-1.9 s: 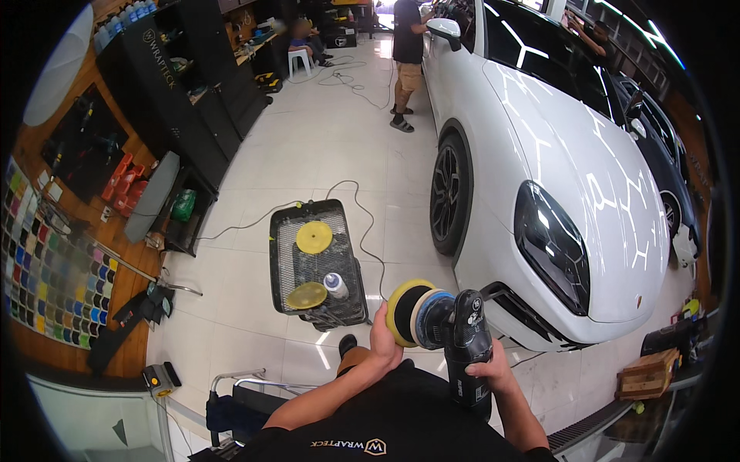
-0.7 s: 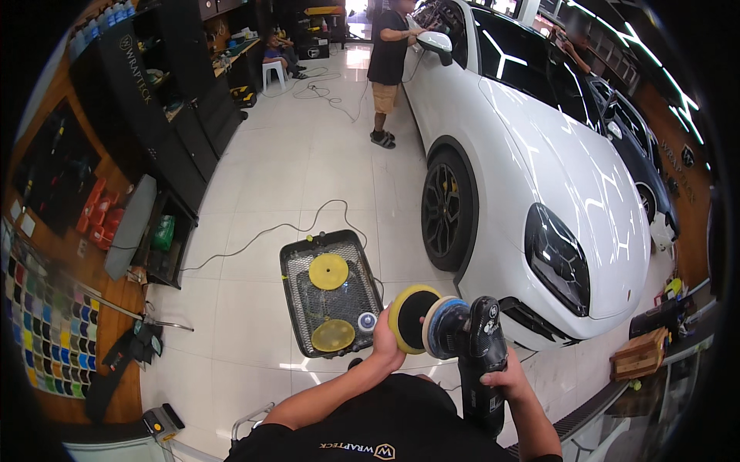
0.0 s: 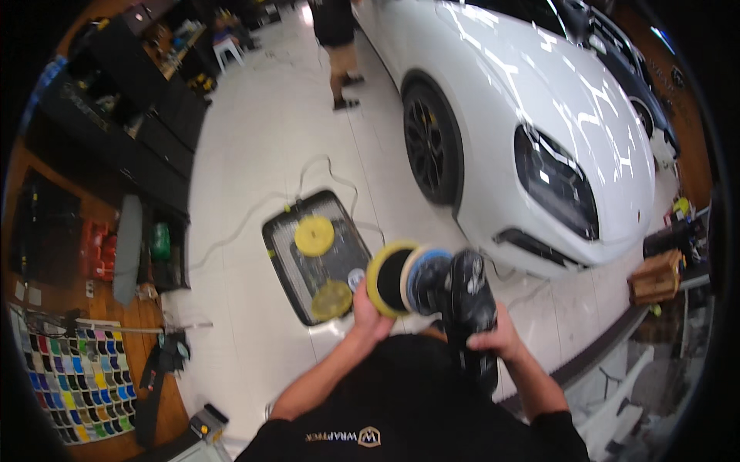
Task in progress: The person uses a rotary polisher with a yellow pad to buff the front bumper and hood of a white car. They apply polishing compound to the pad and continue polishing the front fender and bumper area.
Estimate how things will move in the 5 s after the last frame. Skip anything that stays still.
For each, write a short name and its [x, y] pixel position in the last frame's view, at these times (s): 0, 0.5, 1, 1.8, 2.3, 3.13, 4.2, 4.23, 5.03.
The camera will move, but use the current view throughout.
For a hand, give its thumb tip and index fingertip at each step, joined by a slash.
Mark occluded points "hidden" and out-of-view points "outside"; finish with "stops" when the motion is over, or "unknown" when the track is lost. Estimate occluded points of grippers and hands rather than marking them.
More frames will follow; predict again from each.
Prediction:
black electric polisher: [466, 306] [466, 314] [457, 325] [451, 328] [460, 327] [544, 319] [508, 407] [503, 411] [491, 404]
yellow foam polishing pad: [391, 278] [407, 280] [404, 291] [396, 287] [396, 297] [505, 297] [525, 347] [519, 352] [496, 342]
white squeeze bottle of polishing compound: [357, 278] [357, 278] [357, 278] [357, 278] [357, 278] [357, 278] [342, 280] [338, 281] [516, 240]
left hand: [365, 271]/[392, 258] [386, 271]/[412, 265] [385, 281]/[408, 273] [376, 290]/[404, 284] [380, 283]/[412, 261] [509, 292]/[509, 270] [362, 292]/[356, 280] [359, 292]/[352, 281] [528, 270]/[545, 231]
right hand: [470, 344]/[457, 307] [469, 354]/[459, 312] [459, 367]/[452, 322] [451, 374]/[447, 333] [475, 367]/[455, 325] [555, 298]/[527, 295] [517, 372]/[502, 377] [514, 375]/[498, 380] [515, 364]/[484, 370]

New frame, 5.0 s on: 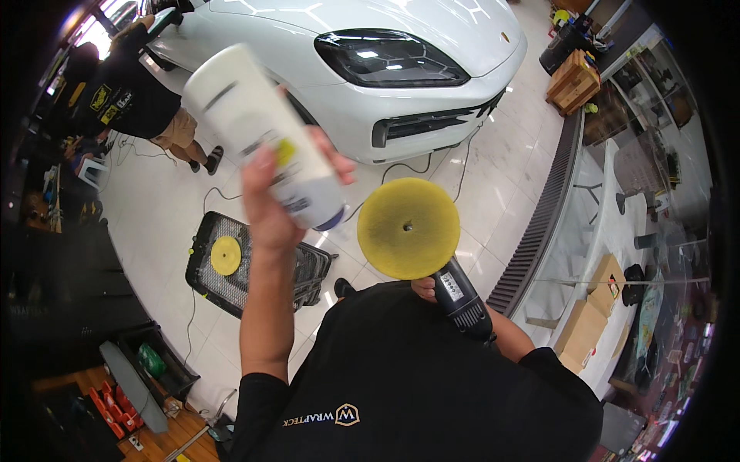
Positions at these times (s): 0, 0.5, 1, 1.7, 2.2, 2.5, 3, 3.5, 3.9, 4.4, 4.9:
black electric polisher: [452, 288] [464, 266] [463, 264] [463, 264] [463, 269] [463, 274] [462, 272] [461, 271] [460, 269] [468, 274] [453, 302]
yellow foam polishing pad: [408, 229] [421, 207] [420, 205] [418, 206] [419, 209] [419, 211] [420, 214] [415, 211] [416, 213] [440, 208] [420, 237]
white squeeze bottle of polishing compound: [266, 139] [432, 101] [426, 87] [418, 89] [419, 96] [421, 116] [421, 143] [394, 107] [426, 110] [244, 284] [235, 274]
left hand: [266, 153]/[296, 106] [432, 100]/[426, 94] [422, 77]/[421, 78] [421, 80]/[413, 78] [421, 88]/[410, 81] [421, 110]/[415, 106] [418, 144]/[421, 135] [405, 104]/[397, 96] [432, 99]/[422, 94] [236, 279]/[239, 270] [230, 270]/[259, 268]
right hand: [448, 236]/[415, 262] [459, 211]/[429, 233] [460, 207]/[429, 227] [460, 207]/[428, 231] [459, 212]/[425, 236] [458, 214]/[426, 238] [457, 216]/[425, 239] [454, 214]/[422, 241] [453, 215]/[422, 243] [452, 237]/[440, 259] [446, 255]/[418, 278]

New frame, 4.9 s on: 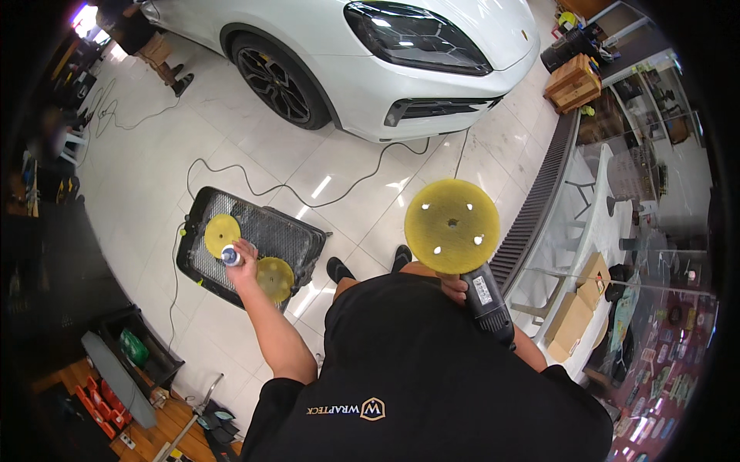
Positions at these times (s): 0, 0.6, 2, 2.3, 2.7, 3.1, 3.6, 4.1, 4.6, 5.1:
black electric polisher: [482, 291] [489, 263] [414, 215] [382, 197] [361, 150] stops
yellow foam polishing pad: [452, 225] [462, 203] [366, 186] [358, 173] [356, 116] stops
black three-tier rolling cart: [249, 251] [254, 250] [229, 287] stops
left hand: [225, 251]/[256, 247] [311, 236]/[303, 223] [348, 178]/[361, 173] [330, 171]/[338, 169] [319, 132]/[325, 131] [325, 125]/[327, 120] [332, 122]/[333, 118] stops
right hand: [475, 244]/[450, 266] [486, 224]/[462, 239] [399, 182]/[376, 194] [417, 220]/[419, 220] [403, 183]/[400, 170] [395, 182]/[398, 167] [386, 178]/[391, 170] [381, 176]/[390, 164] [386, 185]/[392, 175] [391, 183]/[398, 171]

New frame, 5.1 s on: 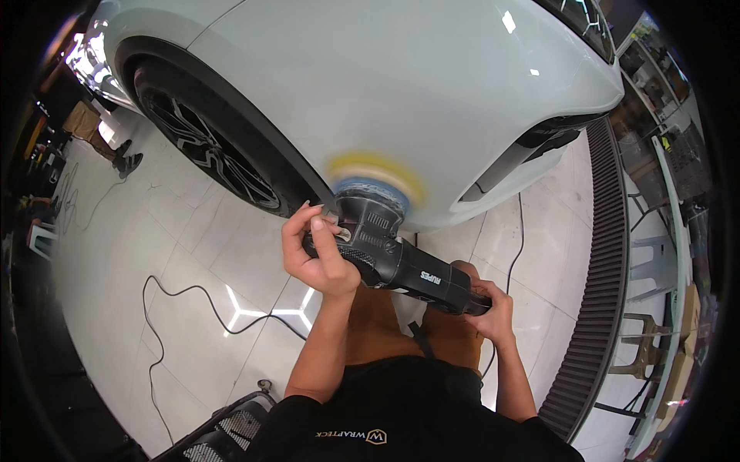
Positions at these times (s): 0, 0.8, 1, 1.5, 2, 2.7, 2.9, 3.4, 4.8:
black electric polisher: [402, 266] [422, 258] [400, 246] [324, 209] [262, 178] [417, 268] [406, 263] [253, 163] [471, 178]
yellow foam polishing pad: [377, 173] [398, 167] [371, 148] [302, 93] [238, 44] [395, 180] [382, 179] [225, 49] [541, 33]
left hand: [314, 221]/[315, 207] [335, 219]/[336, 205] [290, 196]/[293, 183] [189, 127]/[200, 115] [124, 84]/[137, 70] [333, 229]/[337, 217] [316, 221]/[321, 210] [125, 78]/[137, 65] unknown
right hand: [465, 311]/[473, 284] [484, 307]/[492, 279] [478, 307]/[485, 277] [448, 309]/[448, 268] [418, 304]/[411, 248] [489, 315]/[486, 285] [480, 313]/[479, 282] [387, 287]/[383, 232] [445, 359]/[454, 303]

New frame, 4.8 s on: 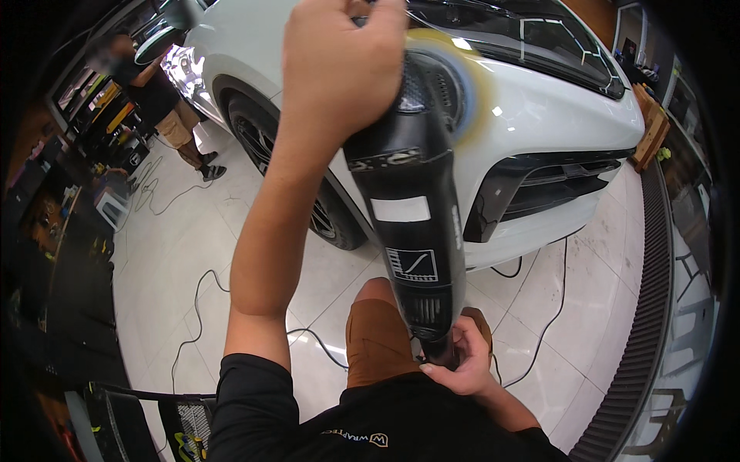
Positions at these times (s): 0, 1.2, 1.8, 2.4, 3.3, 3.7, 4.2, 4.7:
black electric polisher: [410, 196] [410, 245] [435, 247] [429, 250] [432, 254] [452, 254] [425, 248] [416, 236]
yellow foam polishing pad: [458, 90] [415, 135] [430, 146] [411, 187] [419, 181] [433, 169] [416, 176] [412, 174]
left hand: outside/[388, 6] [323, 126]/[334, 114] [350, 138]/[359, 125] [355, 202]/[360, 198] [358, 200]/[364, 194] [369, 199]/[371, 194] [360, 196]/[362, 192] [360, 190]/[364, 187]
right hand: [424, 369]/[439, 319] [472, 355]/[477, 320] [497, 352]/[503, 314] [502, 332]/[500, 302] [498, 334]/[494, 309] [510, 331]/[508, 300] [487, 329]/[490, 295] [480, 324]/[485, 286]

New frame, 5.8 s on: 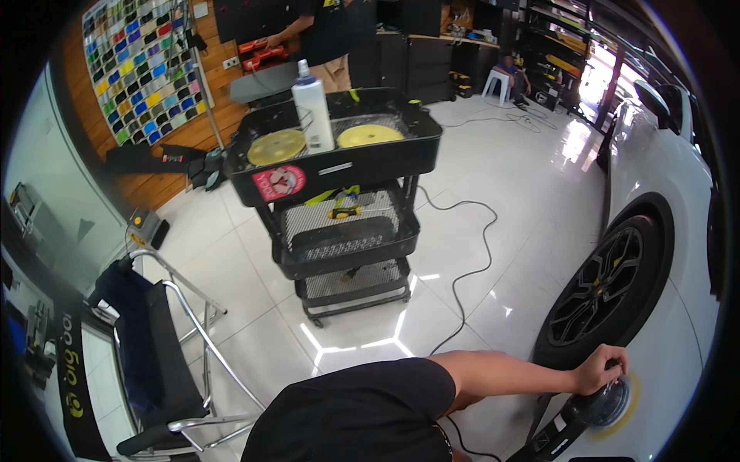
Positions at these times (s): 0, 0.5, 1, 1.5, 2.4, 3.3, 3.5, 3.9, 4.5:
black electric polisher: [567, 425] [487, 405] [449, 376] [450, 375] [455, 379] [455, 386] [461, 401] [472, 412] [531, 392]
yellow foam polishing pad: [617, 404] [558, 371] [516, 332] [514, 334] [517, 345] [519, 350] [535, 361] [531, 405] [592, 367]
left hand: [617, 370]/[618, 373] [520, 329]/[522, 324] [452, 283]/[463, 283] [451, 280]/[465, 283] [459, 289]/[472, 292] [466, 290]/[478, 295] [483, 303]/[493, 308] [505, 336]/[512, 340] [573, 317]/[573, 319]
right hand: outside outside/[443, 460] [412, 449]/[418, 438] [406, 447]/[413, 436] [404, 448]/[410, 437] [408, 460]/[414, 449] outside outside/[411, 458] [460, 457]/[472, 449]

